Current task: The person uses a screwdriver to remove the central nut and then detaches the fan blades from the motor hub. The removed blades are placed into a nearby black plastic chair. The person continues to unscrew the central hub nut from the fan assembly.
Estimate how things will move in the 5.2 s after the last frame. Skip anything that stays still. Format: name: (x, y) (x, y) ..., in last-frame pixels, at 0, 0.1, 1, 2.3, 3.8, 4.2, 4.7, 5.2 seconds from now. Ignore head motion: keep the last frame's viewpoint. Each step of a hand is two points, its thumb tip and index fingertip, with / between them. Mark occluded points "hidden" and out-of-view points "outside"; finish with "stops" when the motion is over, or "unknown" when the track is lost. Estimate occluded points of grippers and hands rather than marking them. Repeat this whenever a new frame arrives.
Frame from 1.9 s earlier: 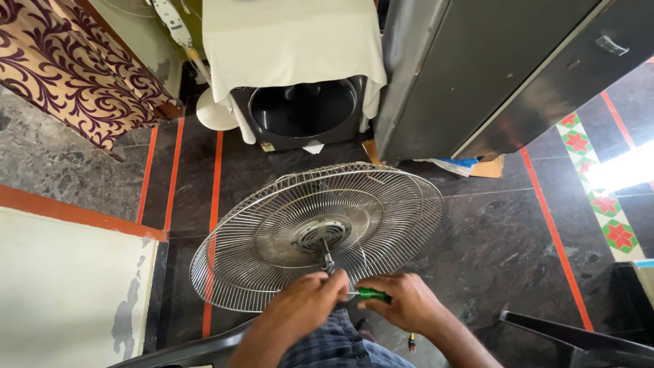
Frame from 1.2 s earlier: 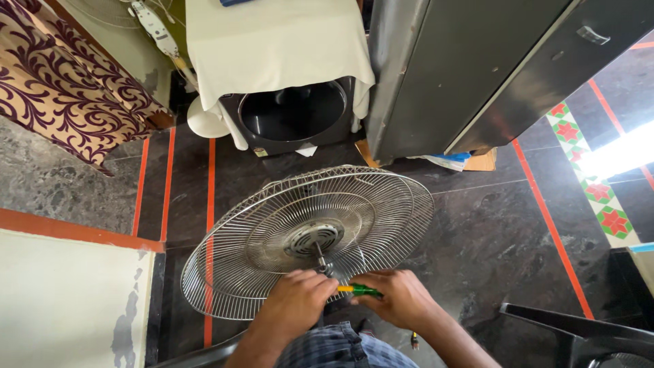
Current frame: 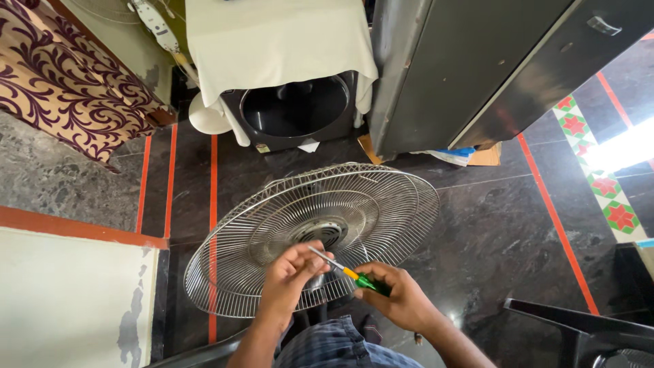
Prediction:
green-handled screwdriver with yellow sleeve: (353, 275) (348, 275) (339, 270) stops
left hand: (321, 258)/(323, 245) (323, 258)/(329, 255) (330, 253)/(339, 253) (328, 247)/(339, 249) (329, 251)/(338, 254) stops
right hand: (355, 296)/(353, 278) (354, 295)/(352, 276) (341, 276)/(330, 275) (345, 272)/(336, 289) (340, 286)/(350, 284) (343, 274)/(335, 292) (345, 271)/(334, 289) (337, 289)/(350, 289)

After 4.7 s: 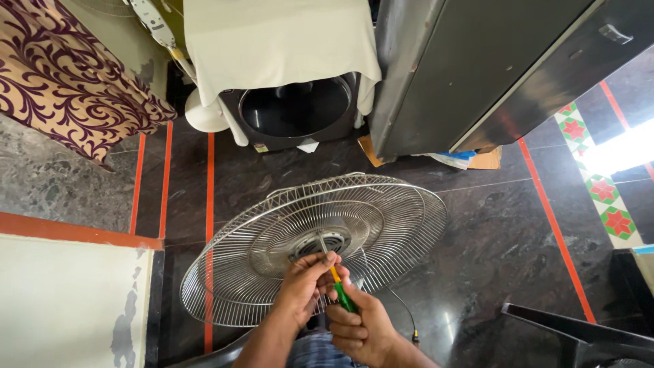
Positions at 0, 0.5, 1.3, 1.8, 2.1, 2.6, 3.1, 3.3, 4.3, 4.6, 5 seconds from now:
green-handled screwdriver with yellow sleeve: (335, 276) (338, 274) (335, 278) (338, 277) (346, 285) (352, 273) (379, 287) (360, 284) (350, 285) (345, 283) (343, 287)
left hand: (333, 255)/(338, 261) (329, 252)/(337, 259) (321, 254)/(336, 258) (324, 251)/(337, 256) (336, 266)/(342, 270) (337, 258)/(345, 258) (323, 271)/(329, 262) (341, 288)/(344, 280) (324, 289)/(323, 282) (325, 292)/(332, 277) (328, 287)/(336, 271)
right hand: (348, 278)/(337, 296) (339, 295)/(353, 294) (346, 284)/(333, 300) (347, 281)/(335, 297) (349, 292)/(341, 303) (353, 280)/(368, 295) (377, 298)/(381, 284) (373, 296)/(370, 277) (363, 299)/(360, 279) (356, 301)/(351, 278) (352, 288)/(345, 304)

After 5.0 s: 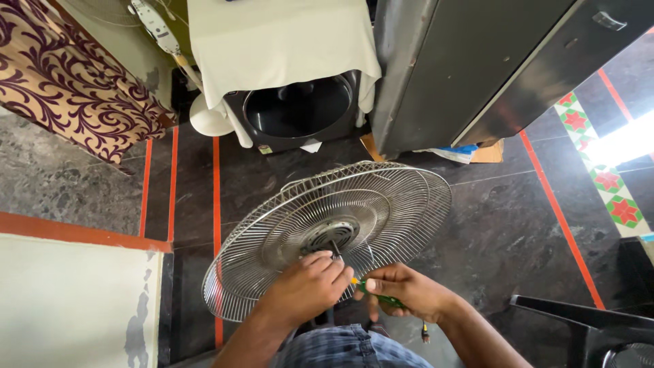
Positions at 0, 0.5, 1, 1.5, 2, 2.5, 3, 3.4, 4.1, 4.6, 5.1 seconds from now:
green-handled screwdriver with yellow sleeve: (357, 282) (351, 275) (363, 258) (368, 254) (364, 252) (361, 250) (357, 252) stops
left hand: (342, 282)/(349, 266) (326, 271)/(339, 251) (330, 271)/(331, 258) (353, 275)/(351, 266) (346, 253)/(353, 249) (344, 236)/(354, 241) (340, 234)/(350, 236) (340, 233)/(349, 239) (338, 238)/(350, 245) stops
right hand: (366, 282)/(359, 298) (358, 287)/(355, 286) (365, 276)/(364, 261) (372, 270)/(371, 257) (370, 267)/(366, 254) (365, 268)/(364, 255) (359, 270)/(359, 253) (359, 272)/(359, 257) (355, 264)/(347, 263) (355, 272)/(357, 251) (353, 264)/(346, 262)

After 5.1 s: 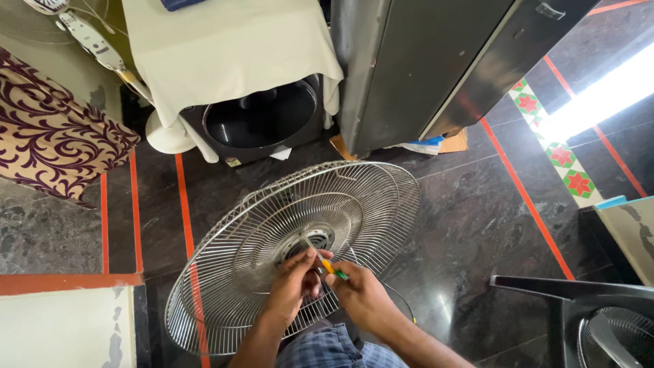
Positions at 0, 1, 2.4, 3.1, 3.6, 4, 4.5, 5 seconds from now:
green-handled screwdriver with yellow sleeve: (328, 267) (321, 271) (353, 267) (353, 258) (351, 256) (352, 260) stops
left hand: (309, 250)/(328, 258) (303, 250)/(325, 263) (351, 260)/(356, 252) (344, 252)/(358, 253) (341, 251)/(356, 252) (341, 253)/(358, 255) (341, 252)/(357, 254) (340, 254)/(353, 260)
right hand: (328, 277)/(322, 275) (324, 276)/(322, 285) (360, 271)/(349, 271) (356, 268)/(353, 256) (353, 266)/(351, 255) (353, 268)/(353, 260) (352, 267)/(347, 254) (349, 271)/(350, 258)

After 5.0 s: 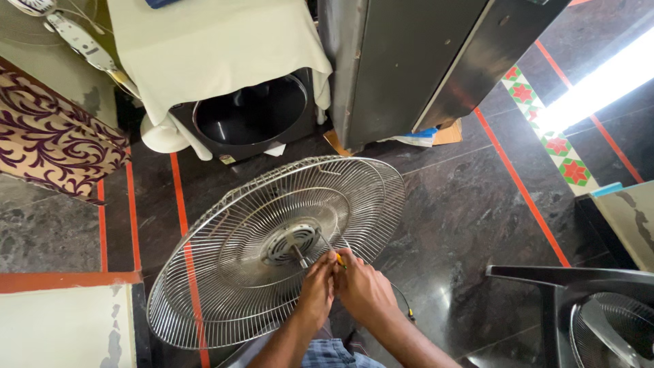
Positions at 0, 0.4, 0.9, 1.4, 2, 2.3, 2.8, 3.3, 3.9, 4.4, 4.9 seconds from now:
green-handled screwdriver with yellow sleeve: (339, 260) (338, 257) (335, 262) (335, 262) (336, 265) (339, 263) (344, 264) (342, 266) (313, 288) (293, 277) (289, 274)
left hand: (331, 251)/(345, 257) (328, 254)/(342, 251) (327, 256)/(336, 256) (327, 252)/(335, 257) (330, 251)/(339, 258) (331, 251)/(341, 256) (332, 252)/(344, 256) (329, 252)/(342, 256) (301, 278)/(316, 281) (283, 267)/(296, 267) (279, 267)/(293, 267)
right hand: (339, 270)/(341, 256) (342, 266)/(336, 256) (329, 266)/(326, 266) (332, 262)/(330, 274) (341, 257)/(339, 270) (341, 263)/(336, 273) (341, 275)/(335, 277) (343, 279)/(334, 285) (311, 314)/(311, 309) (296, 296)/(299, 278) (294, 292)/(293, 274)

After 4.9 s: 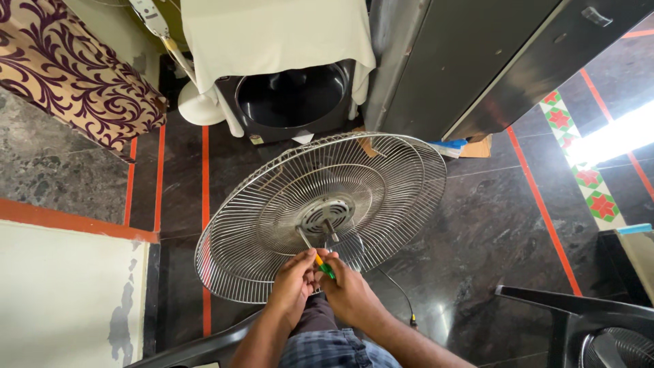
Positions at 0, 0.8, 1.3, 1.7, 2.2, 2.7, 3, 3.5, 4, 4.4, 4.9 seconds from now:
green-handled screwdriver with yellow sleeve: (319, 261) (320, 261) (318, 260) (317, 263) (313, 264) (314, 265) (316, 267) (331, 265) (349, 252) stops
left hand: (309, 253)/(322, 255) (311, 253)/(324, 255) (311, 250)/(324, 253) (308, 255)/(321, 258) (305, 252)/(322, 255) (305, 250)/(317, 258) (308, 254)/(322, 259) (320, 252)/(340, 258) (343, 240)/(357, 246) (341, 242)/(355, 246) (341, 244)/(351, 249)
right hand: (324, 278)/(323, 261) (324, 279)/(321, 260) (322, 277)/(320, 262) (319, 281)/(311, 268) (316, 277)/(318, 266) (318, 265)/(314, 276) (315, 272)/(311, 284) (332, 288)/(326, 278) (345, 259)/(340, 252) (344, 261)/(339, 249) (345, 265)/(343, 254)

